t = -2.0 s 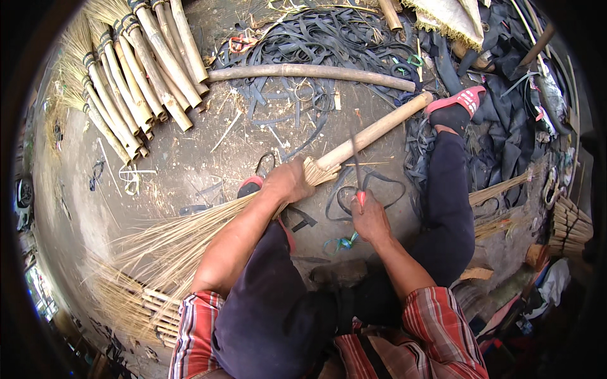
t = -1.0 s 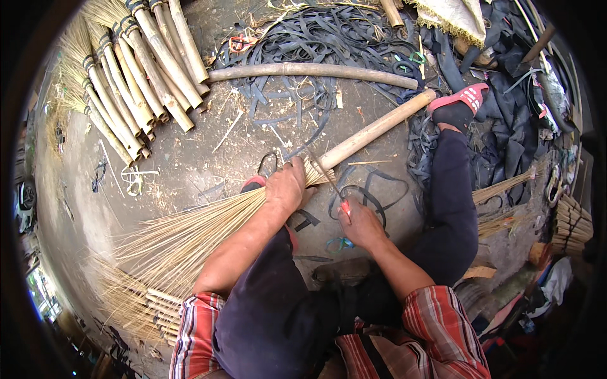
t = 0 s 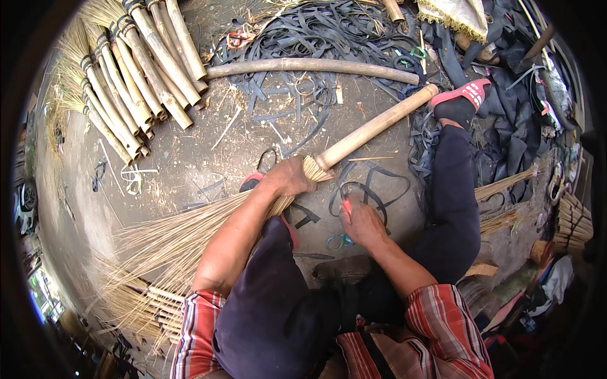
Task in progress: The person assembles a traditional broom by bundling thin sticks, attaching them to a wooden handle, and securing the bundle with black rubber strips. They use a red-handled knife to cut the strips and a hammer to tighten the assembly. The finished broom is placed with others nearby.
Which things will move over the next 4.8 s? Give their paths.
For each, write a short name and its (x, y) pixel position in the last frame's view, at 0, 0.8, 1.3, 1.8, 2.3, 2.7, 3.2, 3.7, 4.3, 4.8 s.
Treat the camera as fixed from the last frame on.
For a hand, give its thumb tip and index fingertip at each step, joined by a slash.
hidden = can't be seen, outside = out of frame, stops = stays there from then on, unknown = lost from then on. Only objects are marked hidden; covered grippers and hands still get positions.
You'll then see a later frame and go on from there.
stick broom with bamboo handle: (300, 173) (293, 173) (293, 174) (292, 176) (291, 180) (279, 192) (279, 189) (283, 184) (287, 178) (277, 174)
red-handled knife: (343, 191) (343, 182) (342, 192) (336, 188) (379, 180) stops
black rubber strip: hidden hidden hidden (292, 191) (296, 188) (292, 183) (297, 183) (297, 175) hidden hidden
left hand: (313, 187)/(296, 165) (310, 187)/(289, 170) (307, 187)/(287, 172) (308, 191)/(295, 187) (316, 189)/(301, 176) (284, 219)/(270, 180) (305, 198)/(285, 176) (301, 190)/(288, 180) (301, 186)/(287, 175) (290, 183)/(273, 170)
right hand: (342, 209)/(349, 202) (339, 207)/(346, 201) (338, 207)/(344, 203) (331, 207)/(337, 202) (331, 199)/(334, 156) (312, 184)/(295, 164) (310, 184)/(300, 165) (311, 177)/(306, 170) (303, 168)/(299, 161) (412, 150)/(416, 147)

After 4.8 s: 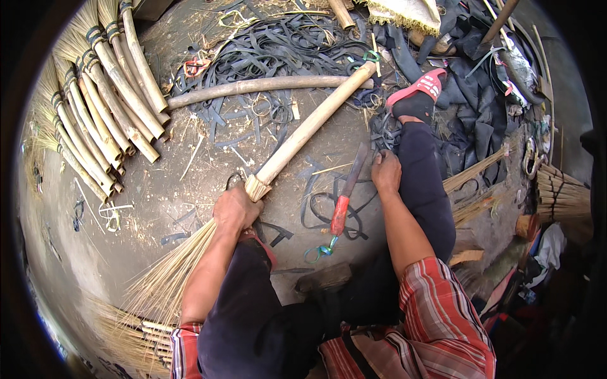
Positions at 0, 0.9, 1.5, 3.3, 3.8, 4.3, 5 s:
stick broom with bamboo handle: (245, 197) (247, 197) (251, 198) (251, 199) (254, 195) (263, 205) (264, 207)
black rubber strip: (382, 154) (363, 160) (266, 187) (264, 191) (262, 186) (273, 192) (273, 194)
left hand: (259, 204)/(241, 193) (261, 205)/(242, 194) (263, 203)/(246, 195) (265, 205)/(253, 195) (266, 203)/(254, 189) (281, 212)/(269, 199) (282, 213)/(272, 206)
right hand: (375, 154)/(379, 150) (364, 156)/(363, 155) (273, 191)/(274, 185) (270, 182)/(276, 180) (263, 189)/(264, 189) (281, 194)/(281, 200) (283, 191)/(284, 203)

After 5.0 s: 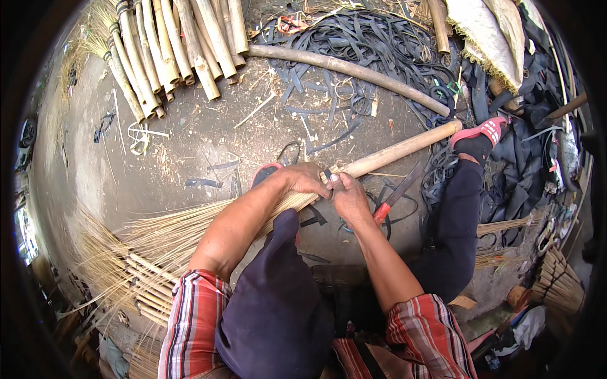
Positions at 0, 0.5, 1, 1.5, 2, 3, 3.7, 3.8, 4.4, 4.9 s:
black rubber strip: (324, 177) (328, 173) (326, 169) (331, 172) (333, 172) (335, 188) (328, 169) (329, 170) (327, 167) (325, 165)
black rubber strip: hidden (320, 181) (316, 177) (320, 181) (321, 181) (324, 186) (316, 174) (318, 175) (317, 173) (313, 169)
left hand: (328, 198)/(318, 188) (315, 192)/(310, 182) (302, 179)/(300, 170) (319, 203)/(315, 189) (320, 201)/(312, 173) (338, 182)/(323, 178) (332, 184)/(314, 166) (334, 185)/(315, 168) (328, 186)/(315, 164) (327, 177)/(304, 160)
right hand: (335, 178)/(331, 189) (335, 177)/(327, 187) (332, 174)/(323, 182) (335, 173)/(329, 184) (337, 177)/(328, 186) (342, 221)/(336, 230) (340, 178)/(342, 168) (336, 166)/(334, 150) (333, 176)/(341, 177) (327, 184)/(332, 182)

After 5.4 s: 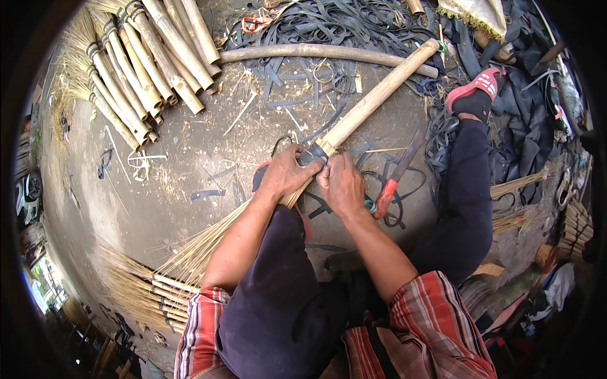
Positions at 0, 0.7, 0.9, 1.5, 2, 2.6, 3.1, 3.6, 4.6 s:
red-handled knife: (395, 178) (400, 174) (409, 171) (365, 172) (353, 179) (352, 179) (353, 179) (348, 184) (374, 168)
left hand: (321, 165)/(300, 155) (322, 176)/(310, 151) (322, 173)/(303, 151) (321, 172)/(302, 154) (315, 174)/(298, 151) stops
right hand: (326, 170)/(333, 163) (382, 178)/(399, 177) (383, 174)/(385, 177) (355, 188)/(360, 189) (351, 191)/(357, 193) (350, 191)/(357, 193) (353, 193)/(360, 192) (352, 196)/(357, 193) (356, 184)/(362, 181)

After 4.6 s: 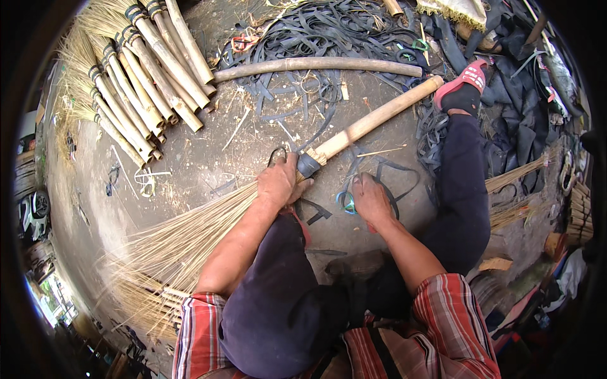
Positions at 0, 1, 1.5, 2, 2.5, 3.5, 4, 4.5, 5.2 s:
red-handled knife: (357, 169) (332, 181) (358, 166) (342, 179) (335, 183) (329, 184) (349, 172) (340, 178) (333, 182)
right hand: (350, 188)/(356, 186) (338, 198)/(345, 198) (351, 185)/(356, 184) (346, 190)/(350, 190) (343, 197)/(348, 195) (336, 203)/(342, 197) (342, 194)/(346, 194) stops

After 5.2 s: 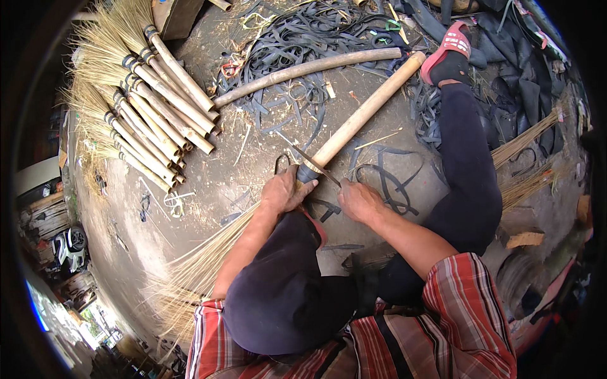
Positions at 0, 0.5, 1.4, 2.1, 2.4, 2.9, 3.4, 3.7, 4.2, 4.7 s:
red-handled knife: (331, 177) (333, 176) (382, 153) stops
black rubber strip: (307, 173) (305, 169) (309, 167) (316, 173) (311, 171) (316, 163) (320, 157) (320, 158) (323, 158) (315, 156)
black rubber strip: (302, 177) (300, 172) (303, 179) (312, 179) (308, 172) (284, 154) (354, 180) (302, 163) (301, 171) (315, 185)
left hand: (315, 187)/(290, 167) (315, 185)/(292, 163) (307, 202)/(286, 176) (303, 213)/(300, 185) (313, 201)/(290, 176) (304, 199)/(288, 173) (307, 199)/(291, 173) (314, 199)/(291, 174) (313, 193)/(288, 169) (304, 198)/(293, 176)
right hand: (343, 189)/(348, 187) (345, 185)/(350, 181) (311, 188)/(307, 172) (344, 163)/(344, 158) (305, 159)/(317, 154) (290, 172)/(296, 176) (358, 181)/(363, 183) (309, 175)/(307, 178) (304, 176)/(310, 189) (340, 202)/(341, 206)

